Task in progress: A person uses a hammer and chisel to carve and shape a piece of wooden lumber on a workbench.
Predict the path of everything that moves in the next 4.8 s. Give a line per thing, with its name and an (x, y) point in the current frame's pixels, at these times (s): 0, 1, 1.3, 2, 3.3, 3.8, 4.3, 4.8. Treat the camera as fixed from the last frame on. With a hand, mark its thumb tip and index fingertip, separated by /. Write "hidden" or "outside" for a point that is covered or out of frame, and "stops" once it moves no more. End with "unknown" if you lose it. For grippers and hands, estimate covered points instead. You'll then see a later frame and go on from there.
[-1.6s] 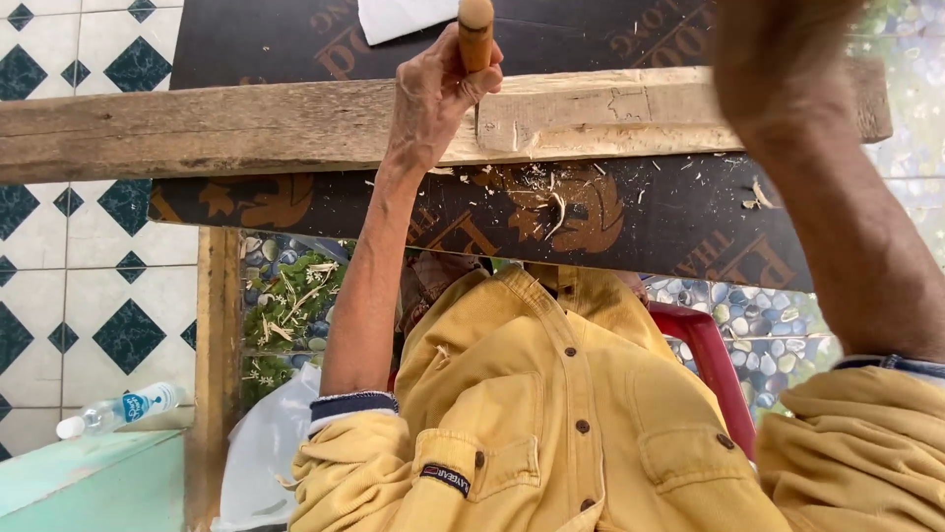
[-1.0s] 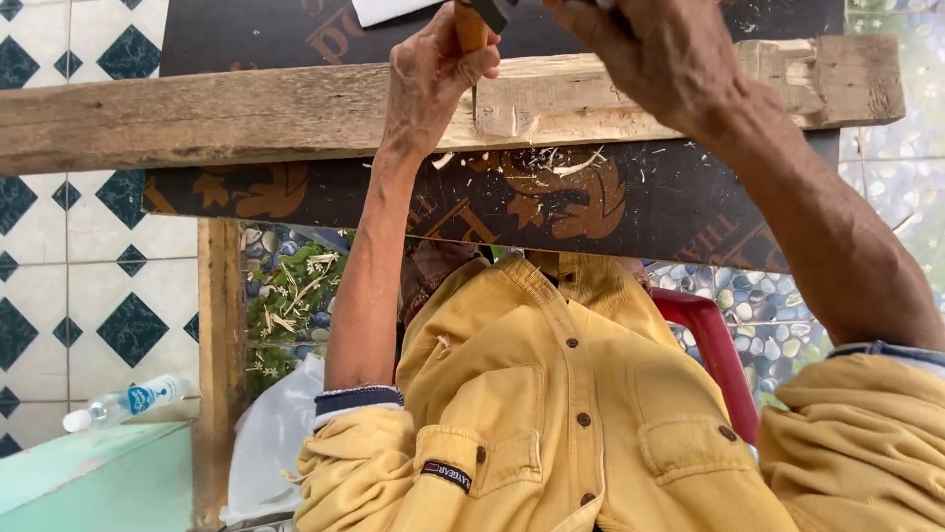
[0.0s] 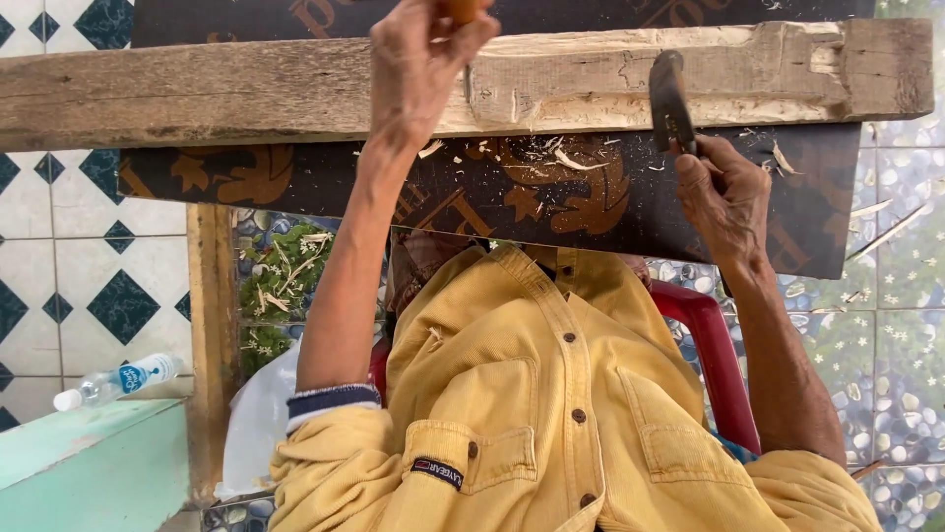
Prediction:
wooden-handled chisel: (465, 27) (347, 79) (344, 71) (344, 76) (344, 77) (357, 73) (518, 192) (635, 170)
claw hammer with black grip: (691, 140) (661, 186) stops
left hand: (498, 26)/outside (381, 55)/(354, 43) (381, 40)/(355, 38) (375, 65)/(346, 39) (381, 57)/(349, 42) (399, 52)/(368, 41) (553, 222)/(562, 211) (475, 177)/(443, 69)
right hand: (682, 159)/(676, 149) (626, 185)/(642, 170) (625, 182)/(641, 170) (619, 198)/(631, 184) (617, 197)/(632, 180) (616, 200)/(630, 179) (573, 233)/(582, 181) (650, 204)/(673, 188)

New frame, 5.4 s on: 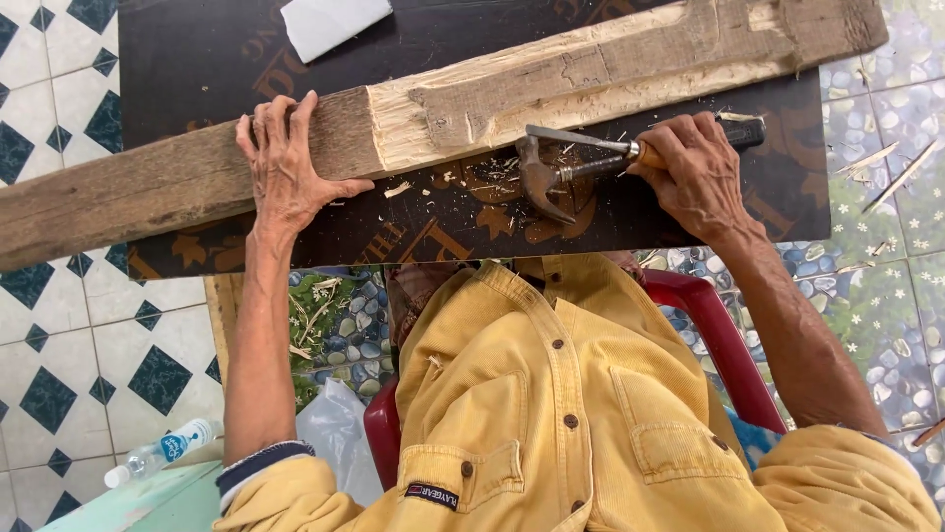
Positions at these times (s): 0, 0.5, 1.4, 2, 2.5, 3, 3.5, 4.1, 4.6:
wooden-handled chisel: (620, 148) (633, 86) (521, 165) (515, 160) (507, 149) (506, 146) (506, 149) (494, 132) (493, 129)
long partly carved wooden plank: (369, 133) (405, 115) (403, 112) stops
left hand: (375, 182)/(310, 95) (426, 161)/(338, 91) (446, 155)/(370, 70) (445, 150)/(369, 71) (442, 147)/(371, 72) (438, 143)/(369, 70) stops
right hand: (627, 164)/(647, 142) (634, 107)/(659, 80) (531, 179)/(532, 174) (524, 180)/(512, 148) (520, 171)/(506, 142) (522, 174)/(509, 143) (520, 171)/(506, 139) (510, 157)/(498, 129) (506, 155)/(495, 125)

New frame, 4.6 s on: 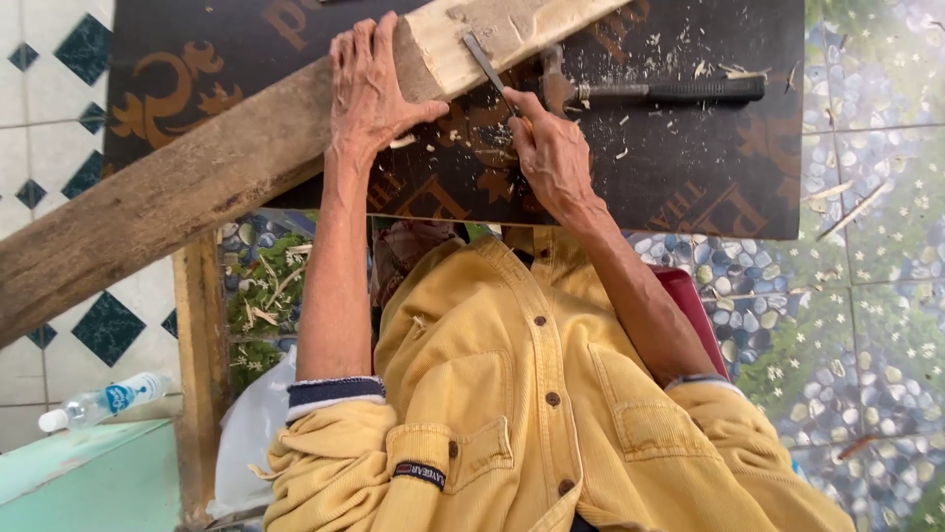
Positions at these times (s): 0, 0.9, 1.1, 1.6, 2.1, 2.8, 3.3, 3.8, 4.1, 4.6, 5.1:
wooden-handled chisel: (508, 98) (509, 107) (515, 106) (494, 127) (491, 115) (497, 112) (503, 125) (449, 73) outside outside outside
left hand: (446, 108)/(392, 23) (450, 108)/(393, 25) (447, 108)/(392, 25) (449, 109)/(390, 21) (449, 106)/(392, 22) (454, 109)/(393, 18) (509, 153)/(534, 110) (468, 75)/(466, 57) outside outside outside
right hand: (517, 125)/(510, 93) (517, 132)/(509, 108) (526, 126)/(516, 107) (508, 133)/(500, 115) (497, 137)/(489, 107) (502, 130)/(500, 108) (519, 160)/(527, 107) (588, 135)/(573, 99) (582, 133)/(579, 112) stops

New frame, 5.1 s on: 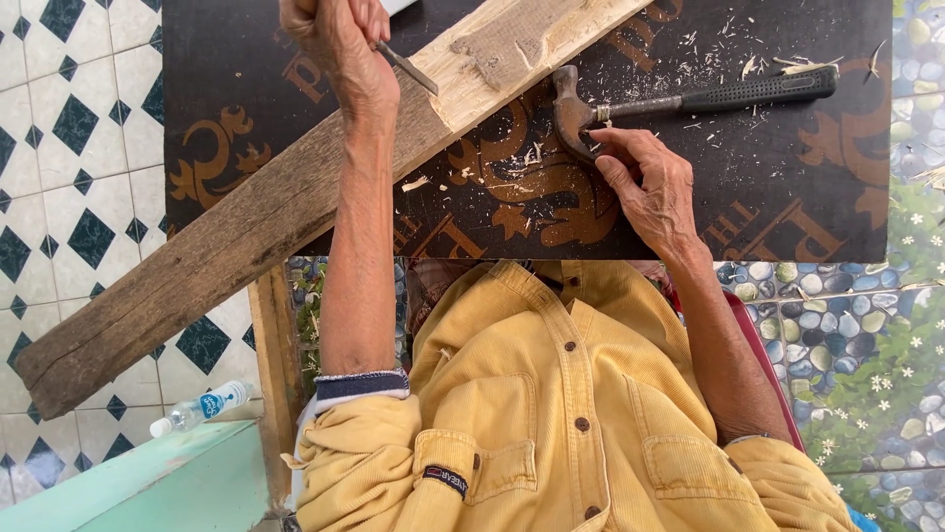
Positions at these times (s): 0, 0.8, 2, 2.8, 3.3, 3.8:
wooden-handled chisel: (369, 40) (372, 46) (376, 27) (404, 17) (404, 27) (387, 16)
claw hammer with black grip: (669, 105) (669, 105) outside outside outside hidden
left hand: outside/(351, 21) outside/(356, 19) outside outside outside outside
right hand: (603, 157)/(596, 135) (603, 154)/(595, 133) outside/(572, 18) outside outside outside

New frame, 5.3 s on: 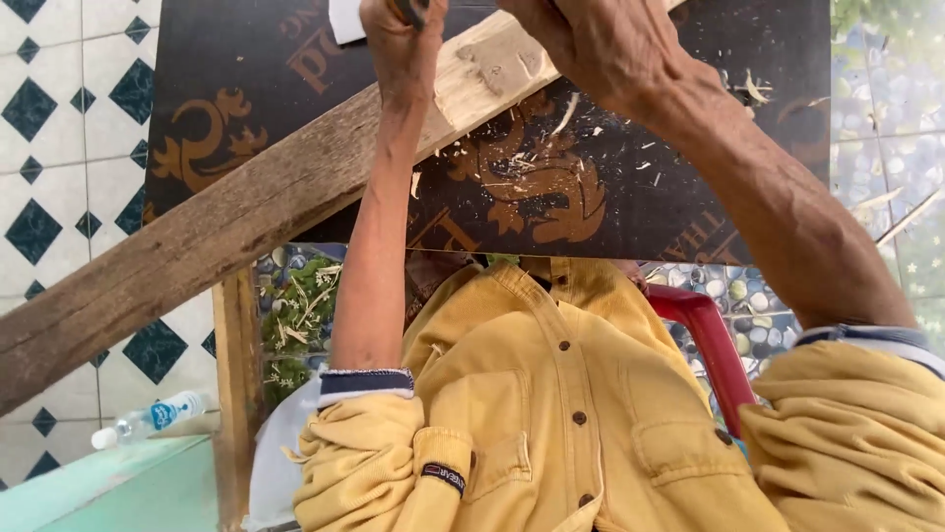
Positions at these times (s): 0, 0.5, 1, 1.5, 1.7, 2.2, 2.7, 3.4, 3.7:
wooden-handled chisel: (409, 21) (399, 27) (421, 25) (347, 61) (321, 76) (417, 66) (427, 88) (381, 56) (387, 60)
claw hammer with black grip: hidden hidden hidden (622, 123) (653, 178) (650, 181) stops
left hand: outside/(422, 35) (426, 14)/(407, 37) (448, 1)/(427, 39) (345, 23)/(347, 29) (303, 33)/(303, 12) (454, 56)/(452, 35) (470, 79)/(467, 61) (394, 21)/(396, 36) (410, 26)/(410, 41)

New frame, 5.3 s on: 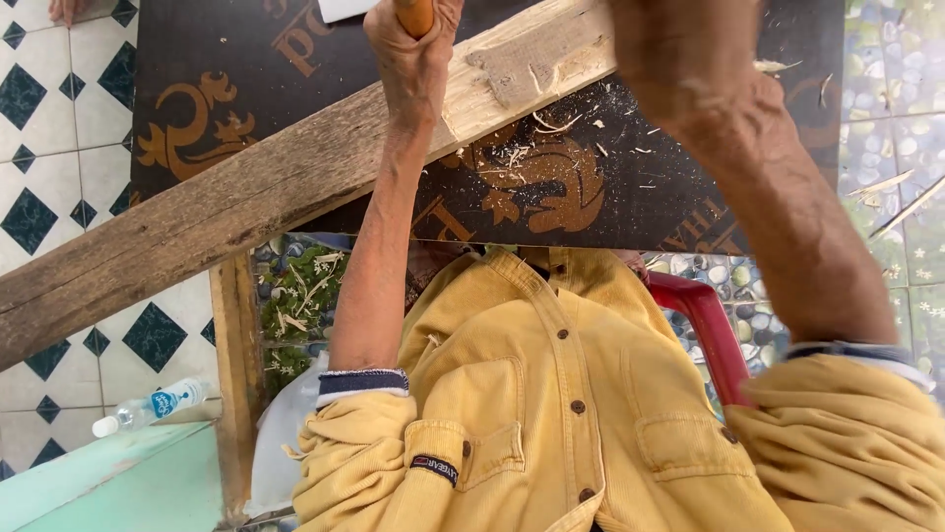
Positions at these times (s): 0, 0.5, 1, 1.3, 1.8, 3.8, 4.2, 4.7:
wooden-handled chisel: (419, 30) (430, 22) (416, 51) (344, 61) (359, 38) (403, 28) (361, 42) (352, 37)
claw hammer with black grip: hidden hidden (557, 27) (640, 131) (662, 193) outside (655, 165) (656, 195)
left hand: outside/(441, 25) outside/(453, 19) (438, 11)/(437, 27) (342, 20)/outside (366, 4)/(369, 20) outside/(434, 19) (380, 12)/(386, 35) outside

